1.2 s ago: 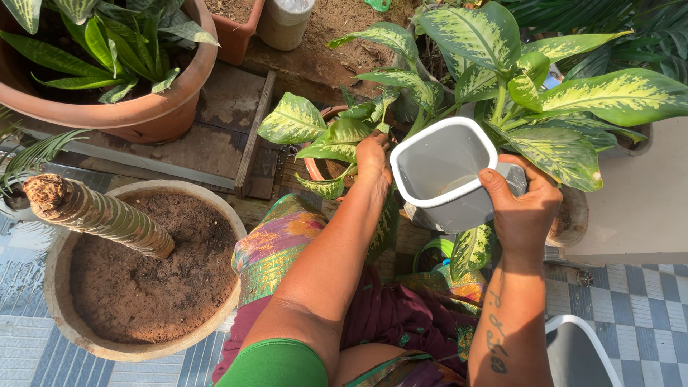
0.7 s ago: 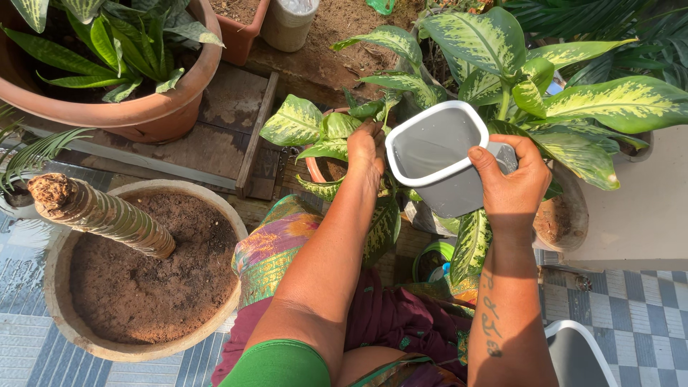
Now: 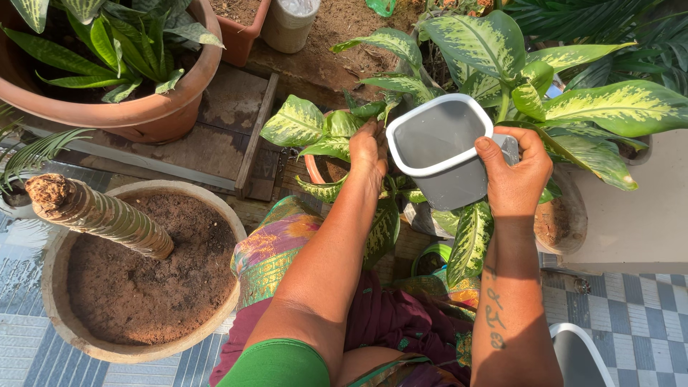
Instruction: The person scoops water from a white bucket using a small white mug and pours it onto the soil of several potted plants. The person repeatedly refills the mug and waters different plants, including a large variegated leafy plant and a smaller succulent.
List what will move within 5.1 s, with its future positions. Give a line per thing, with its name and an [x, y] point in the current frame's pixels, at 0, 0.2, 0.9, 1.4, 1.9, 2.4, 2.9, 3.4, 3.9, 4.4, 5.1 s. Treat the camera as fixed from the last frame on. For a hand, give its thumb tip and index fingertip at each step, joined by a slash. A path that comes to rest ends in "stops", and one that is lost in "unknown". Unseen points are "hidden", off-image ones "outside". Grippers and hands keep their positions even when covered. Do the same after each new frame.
grey mug with white rim: [446, 151] [446, 156] [460, 175] [466, 182] [469, 191] [476, 194] [492, 202] [511, 216] [526, 240] [570, 251] [652, 318]
left hand: [372, 123]/[376, 117] [376, 123]/[379, 118] [399, 134]/[403, 129] [407, 142]/[410, 135] [409, 145]/[413, 138] [415, 148]/[419, 143] [422, 158]/[427, 155] [437, 169]/[442, 163] [451, 191]/[463, 187] [480, 200]/[492, 198] [610, 276]/[600, 248]
right hand: [478, 138]/[494, 132] [476, 144]/[493, 139] [493, 167]/[508, 160] [499, 176]/[515, 169] [501, 185]/[517, 176] [508, 190]/[524, 181] [527, 202]/[545, 192] [549, 214]/[567, 205] [571, 229]/[587, 225] [606, 254]/[624, 252] outside

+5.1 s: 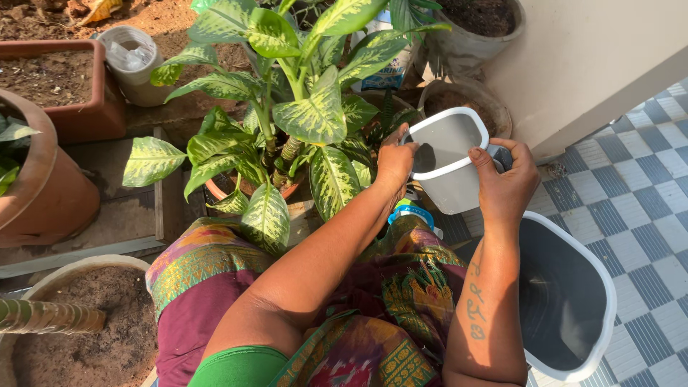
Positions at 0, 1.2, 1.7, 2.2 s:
grey mug with white rim: [450, 158] [515, 234] [505, 237] [494, 240]
left hand: [417, 143]/[407, 125] [490, 211]/[484, 202] [484, 220]/[479, 213] [484, 221]/[473, 221]
right hand: [470, 148]/[489, 147] [541, 226]/[552, 229] [527, 239]/[539, 238] [512, 249]/[519, 245]

